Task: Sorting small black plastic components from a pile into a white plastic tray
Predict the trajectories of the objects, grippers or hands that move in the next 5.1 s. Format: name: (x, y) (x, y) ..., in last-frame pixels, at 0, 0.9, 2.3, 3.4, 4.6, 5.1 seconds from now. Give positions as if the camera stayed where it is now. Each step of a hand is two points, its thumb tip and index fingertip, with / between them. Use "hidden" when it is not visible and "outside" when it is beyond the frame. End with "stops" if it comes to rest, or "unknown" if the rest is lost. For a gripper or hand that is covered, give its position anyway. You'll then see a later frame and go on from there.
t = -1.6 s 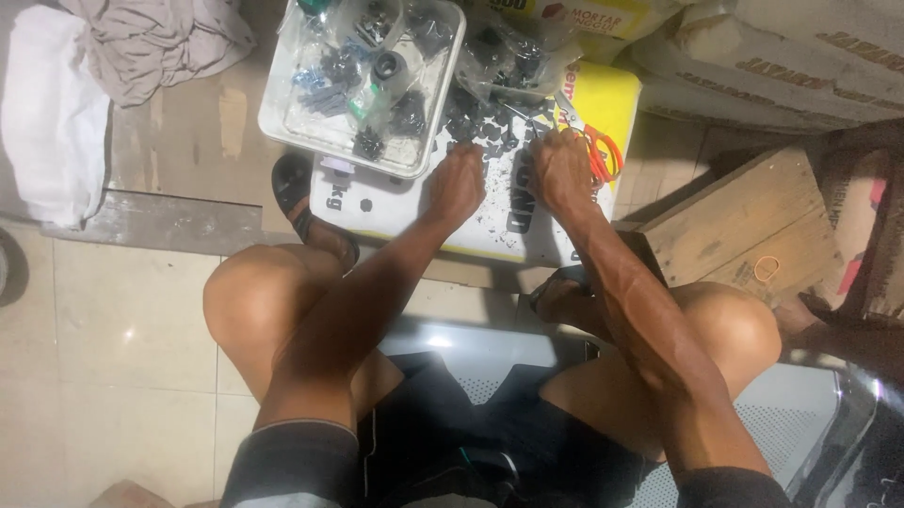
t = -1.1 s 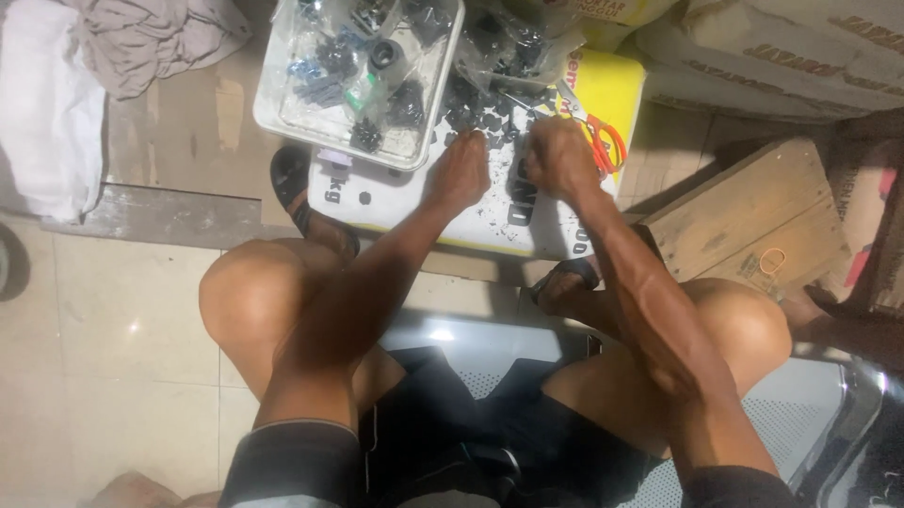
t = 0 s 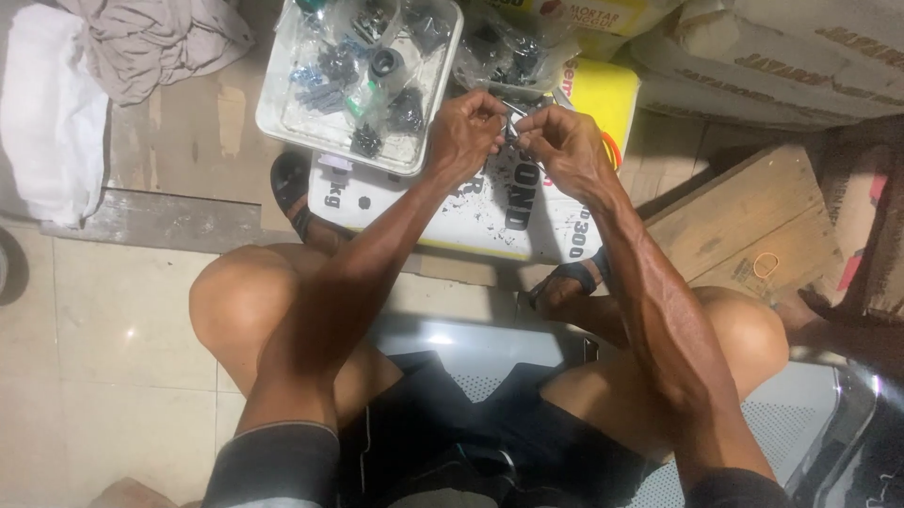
left hand: (505, 115)/(505, 115) (476, 166)/(474, 162) (492, 141)/(491, 148) (502, 137)/(510, 132) (462, 154)/(467, 150) (467, 156)/(469, 150)
right hand: (524, 139)/(520, 134) (559, 166)/(554, 151) (547, 177)/(543, 185) (522, 153)/(514, 156) (550, 136)/(544, 127) (536, 166)/(525, 159)

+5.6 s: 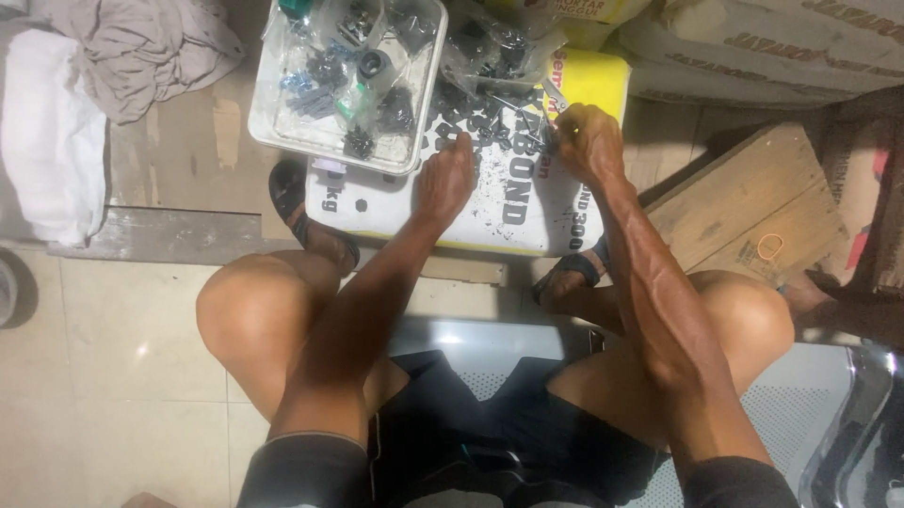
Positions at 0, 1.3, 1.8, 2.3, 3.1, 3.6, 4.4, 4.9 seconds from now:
small black plastic piece: hidden (493, 127) (498, 103) (503, 115) (478, 156) hidden hidden hidden
thin silver metal strip: hidden (551, 108) (511, 120) (503, 127) hidden hidden hidden hidden
left hand: (465, 156)/(463, 157) (490, 136)/(486, 126) (494, 109)/(491, 102) (493, 123)/(501, 121) (461, 166)/(465, 167) (460, 145)/(451, 137) (449, 142)/(453, 140) (475, 109)/(481, 105)
right hand: (566, 129)/(558, 127) (562, 104)/(560, 111) (521, 132)/(514, 133) (511, 123)/(508, 119) (496, 169)/(494, 171) (544, 145)/(540, 126) (531, 128)/(520, 121) (514, 127)/(500, 109)

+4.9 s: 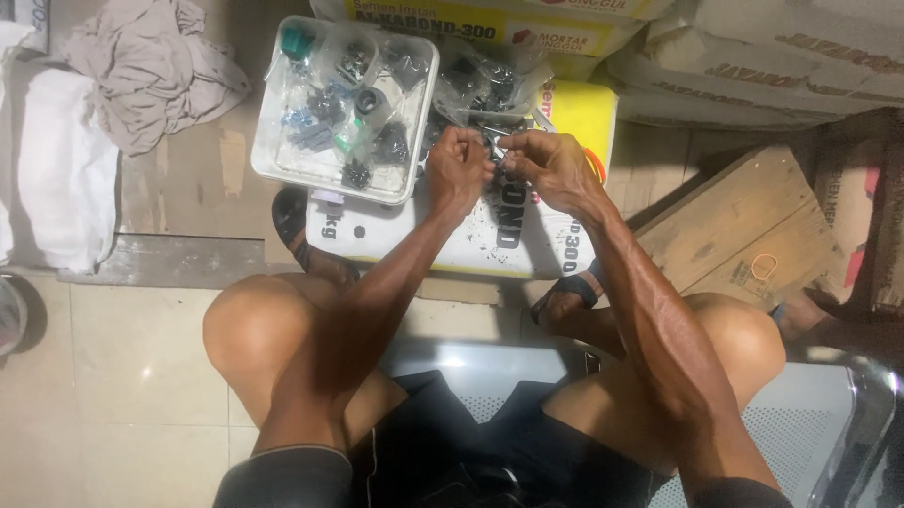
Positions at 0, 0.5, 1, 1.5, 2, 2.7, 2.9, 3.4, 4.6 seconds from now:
small black plastic piece: (480, 138) (498, 149) (492, 166) hidden hidden hidden hidden hidden hidden
small black plastic piece: hidden hidden hidden hidden hidden hidden hidden (528, 123) (523, 150)
left hand: (472, 143)/(478, 139) (488, 149)/(493, 146) (482, 171)/(488, 172) (468, 183)/(471, 183) (457, 173)/(447, 151) (459, 174)/(465, 169) (455, 171)/(460, 168) (520, 130)/(523, 121) (512, 154)/(517, 149)
right hand: (510, 161)/(496, 145) (512, 160)/(501, 152) (499, 173)/(499, 167) (521, 148)/(511, 141) (521, 165)/(522, 155) (548, 152)/(548, 152) (564, 169)/(569, 166) (560, 164)/(559, 164) (539, 166)/(536, 177)

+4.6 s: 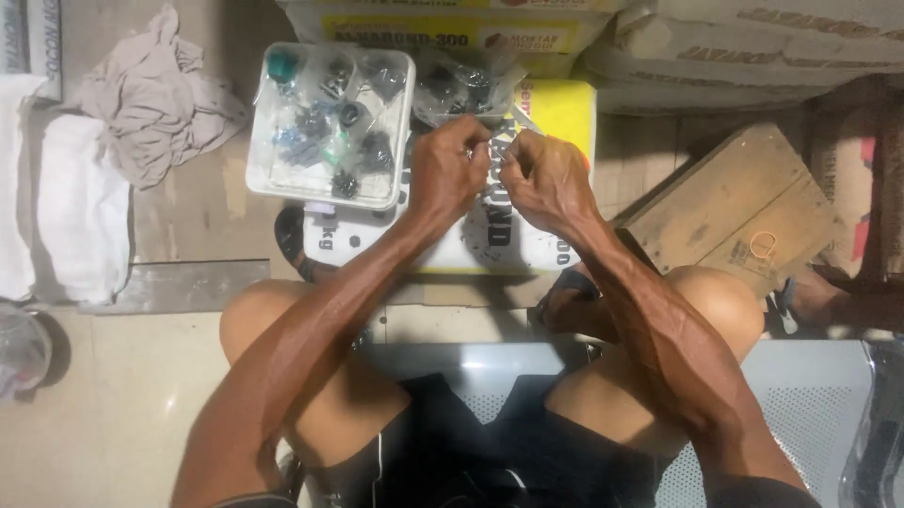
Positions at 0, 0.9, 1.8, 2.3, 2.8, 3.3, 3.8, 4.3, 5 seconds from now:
small black plastic piece: (496, 145) (491, 135) (485, 142) (481, 122) hidden hidden hidden hidden hidden
left hand: (487, 150)/(490, 145) (481, 139)/(487, 135) (472, 140)/(474, 131) (476, 128)/(478, 127) (443, 203)/(445, 198) (451, 204)/(453, 201) (465, 185)/(464, 189) (462, 159)/(467, 151) (463, 151)/(465, 144)
right hand: (513, 159)/(511, 170) (511, 154)/(502, 162) (503, 157)/(503, 155) (479, 133)/(477, 122) (498, 159)/(495, 156) (516, 189)/(510, 185) (520, 181)/(512, 173) (514, 173)/(509, 171) (489, 164)/(475, 153)

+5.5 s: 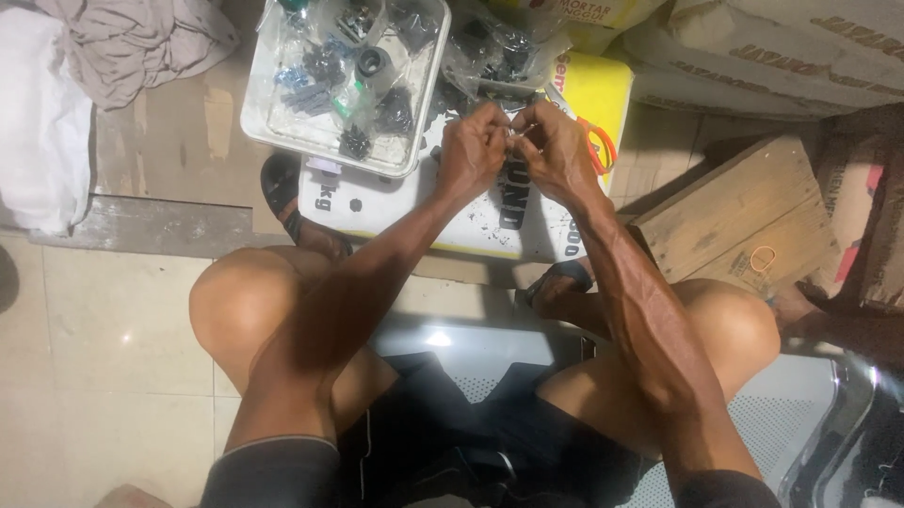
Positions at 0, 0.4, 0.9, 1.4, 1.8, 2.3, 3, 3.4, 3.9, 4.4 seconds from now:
small black plastic piece: hidden hidden hidden hidden hidden (484, 144) (507, 140) (526, 124) hidden hidden
thin silver metal strip: hidden hidden hidden hidden (532, 123) (531, 147) (512, 156) hidden hidden hidden
left hand: (500, 135)/(511, 131) (497, 146)/(507, 141) (450, 190)/(451, 188) (462, 164)/(467, 164) (469, 170)/(469, 170) (479, 150)/(484, 149) (498, 136)/(504, 129) (520, 127)/(533, 124) (491, 140)/(488, 129) (467, 173)/(469, 171)
right hand: (517, 136)/(514, 126) (533, 118)/(534, 124) (562, 156)/(555, 151) (542, 173)/(535, 156) (554, 144)/(551, 125) (540, 175)/(535, 133) (519, 165)/(507, 148) (532, 135)/(531, 121) (545, 125)/(553, 128) (573, 146)/(567, 146)

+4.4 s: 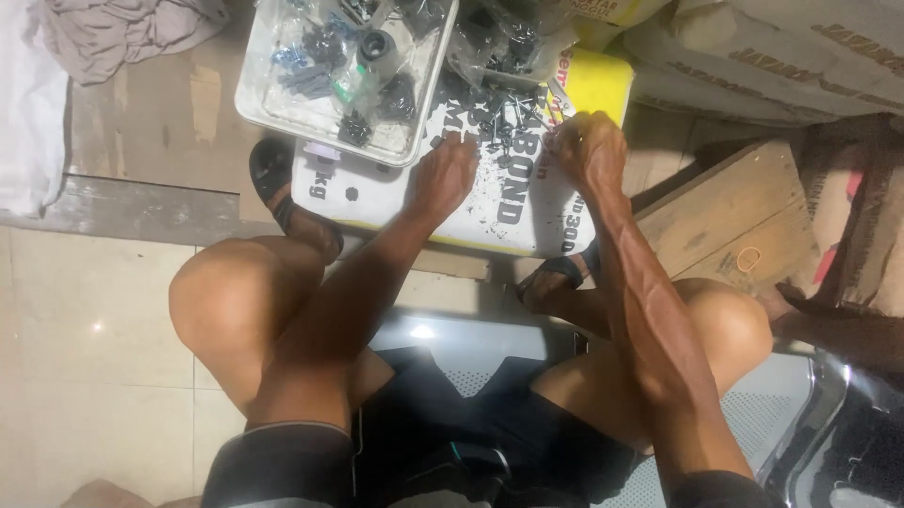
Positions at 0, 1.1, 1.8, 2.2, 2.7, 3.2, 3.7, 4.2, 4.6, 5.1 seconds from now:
left hand: (466, 160)/(468, 158) (534, 114)/(524, 100) (512, 115)/(517, 110) (526, 130)/(536, 134) (537, 110)/(542, 118) (472, 186)/(470, 182) (467, 143)/(483, 120) (465, 119)/(468, 130) (498, 112)/(504, 106) (503, 123)/(508, 115)
right hand: (571, 137)/(565, 137) (591, 148)/(582, 142) (543, 139)/(536, 137) (549, 130)/(540, 136) (547, 129)/(546, 112) (546, 161)/(541, 138) (560, 174)/(556, 167) (566, 160)/(560, 156) (547, 139)/(533, 105) (533, 147)/(515, 125)

